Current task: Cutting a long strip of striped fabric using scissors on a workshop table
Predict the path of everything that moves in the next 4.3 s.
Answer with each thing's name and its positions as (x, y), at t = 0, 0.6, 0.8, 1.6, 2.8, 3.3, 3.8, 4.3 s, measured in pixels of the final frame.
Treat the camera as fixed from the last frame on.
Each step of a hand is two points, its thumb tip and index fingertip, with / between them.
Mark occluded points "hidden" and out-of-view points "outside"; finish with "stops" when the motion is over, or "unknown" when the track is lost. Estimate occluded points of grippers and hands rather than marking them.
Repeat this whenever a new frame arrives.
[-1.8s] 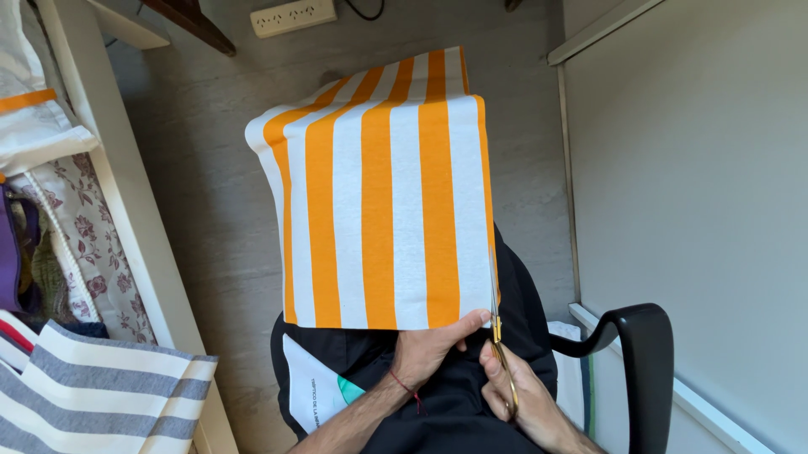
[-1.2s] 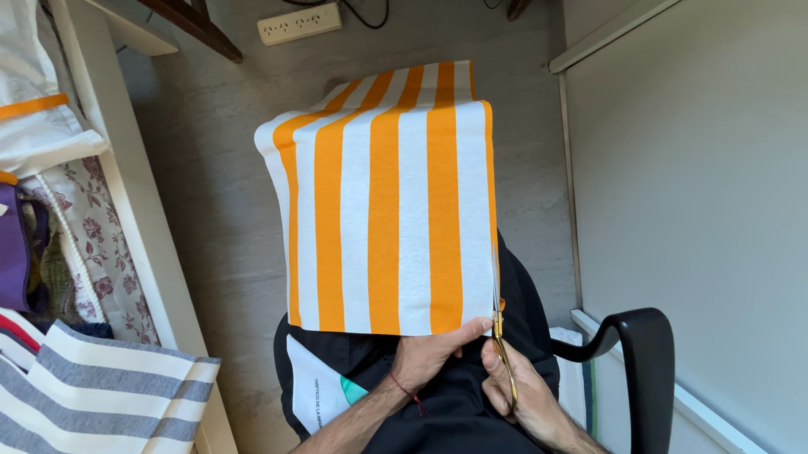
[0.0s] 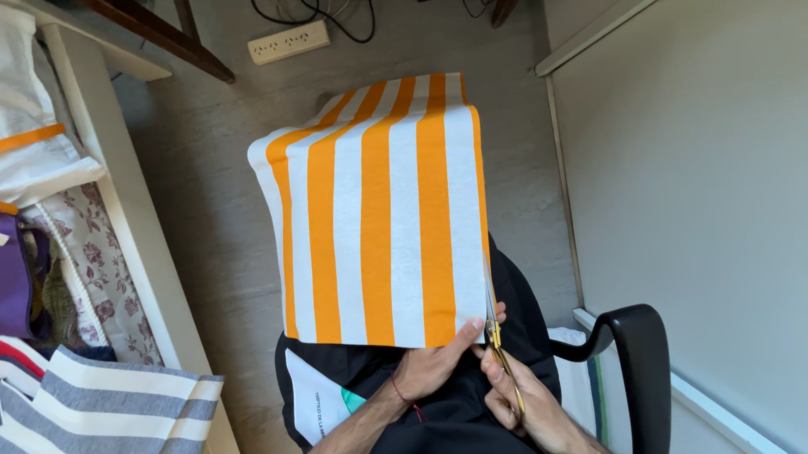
gold-handled scissors: (494, 335) (495, 339) (495, 339) (499, 342) (500, 332) (500, 329) (500, 324) (503, 322)
left hand: (480, 320)/(496, 298) (482, 325)/(505, 310) (483, 325)/(503, 305) (483, 325)/(503, 300) (488, 333)/(514, 321) (488, 339)/(512, 322) (487, 340)/(510, 322) (484, 341)/(484, 322)
right hand: (485, 363)/(459, 360) (484, 366)/(482, 377) (485, 366)/(484, 378) (488, 371)/(495, 385) (487, 355)/(467, 335) (489, 343)/(464, 326) (493, 342)/(468, 325) (492, 337)/(471, 344)

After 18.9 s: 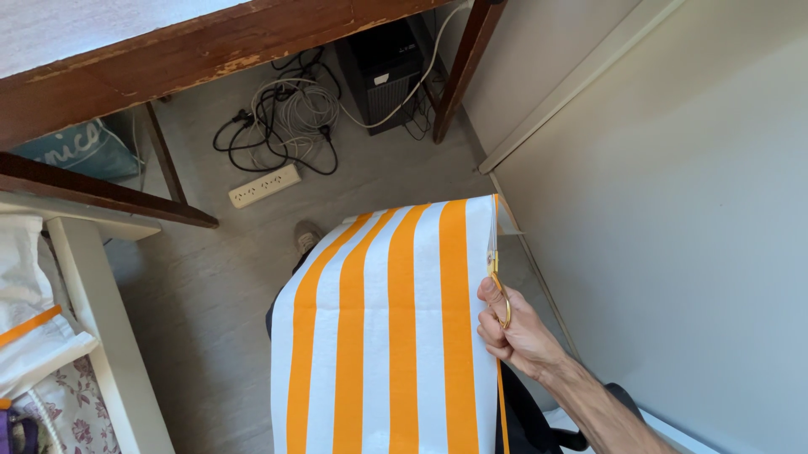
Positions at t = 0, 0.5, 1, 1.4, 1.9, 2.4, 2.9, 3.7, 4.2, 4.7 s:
orange and white striped fabric: hidden hidden (380, 334) (379, 330) (342, 383) (320, 420) (310, 415) outside outside outside
gold-handled scissors: (494, 265) (498, 263) (498, 284) (500, 307) (472, 332) (466, 429) (450, 429) outside outside outside
right hand: (486, 280)/(488, 306) (486, 286)/(493, 307) (511, 313)/(505, 327) (536, 331)/(514, 352) (489, 360)/(492, 371) outside outside outside outside outside

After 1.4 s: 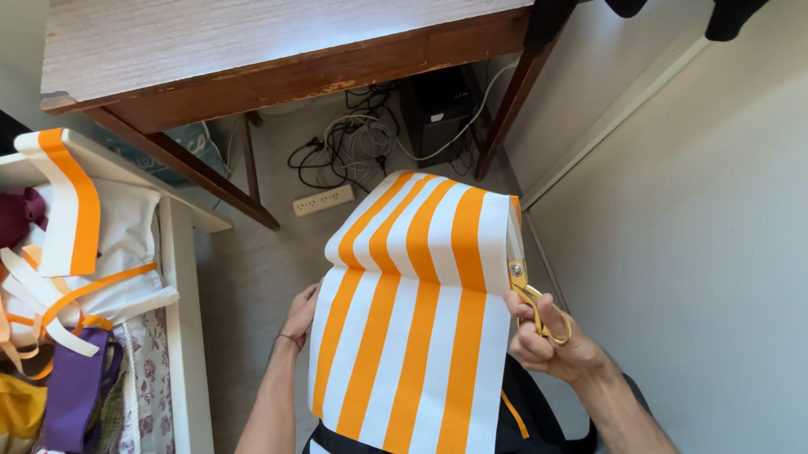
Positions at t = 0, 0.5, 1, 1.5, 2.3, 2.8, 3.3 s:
orange and white striped fabric: (414, 303) (380, 333) (355, 370) (345, 370) (336, 408) (379, 399) outside
gold-handled scissors: (520, 280) (495, 299) (481, 398) (468, 384) (514, 429) (528, 420) (605, 408)
left hand: (323, 279)/(329, 284) (286, 352)/(294, 342) outside outside/(389, 372) outside outside unknown
right hand: (549, 297)/(530, 322) (507, 319)/(510, 338) (504, 442)/(508, 436) (487, 413)/(481, 426) (460, 426)/(449, 427) (467, 443)/(492, 439) (538, 448)/(542, 431)

